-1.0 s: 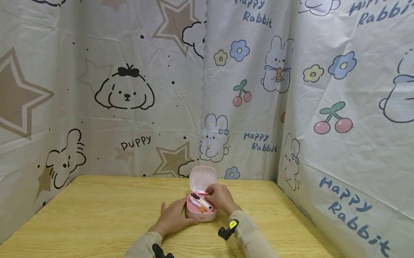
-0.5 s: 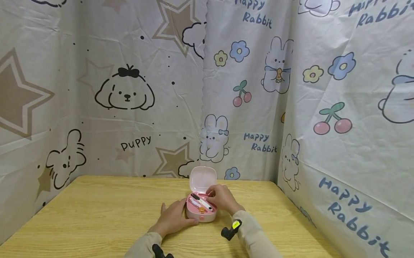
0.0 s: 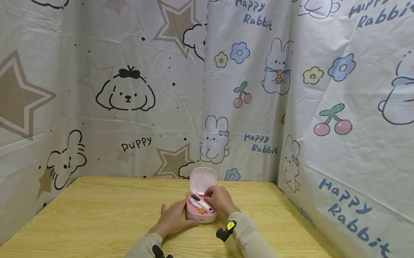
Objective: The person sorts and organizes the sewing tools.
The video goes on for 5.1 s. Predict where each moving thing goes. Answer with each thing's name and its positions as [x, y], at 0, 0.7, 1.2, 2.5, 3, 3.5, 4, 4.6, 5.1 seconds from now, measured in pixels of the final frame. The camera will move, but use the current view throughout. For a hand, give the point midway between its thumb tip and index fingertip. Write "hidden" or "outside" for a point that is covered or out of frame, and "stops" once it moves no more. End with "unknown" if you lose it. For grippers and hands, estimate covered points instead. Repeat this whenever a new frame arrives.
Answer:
left hand: [195, 207] [194, 207] [195, 205] [187, 175] [192, 173] [190, 173] [190, 172] [190, 172] [192, 177]
right hand: [204, 195] [203, 194] [207, 191] [221, 176] [218, 174] [216, 173] [217, 174] [217, 173] [213, 177]

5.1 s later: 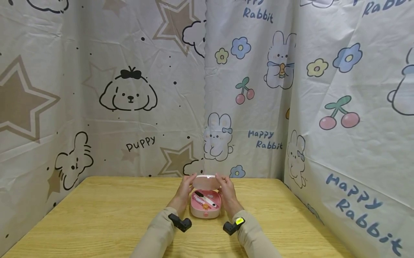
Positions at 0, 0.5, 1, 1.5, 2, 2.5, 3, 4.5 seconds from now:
left hand: [196, 175] [198, 178] [198, 184] [198, 188] [198, 192] stops
right hand: [216, 174] [215, 179] [214, 184] [213, 190] [213, 194] [212, 196] stops

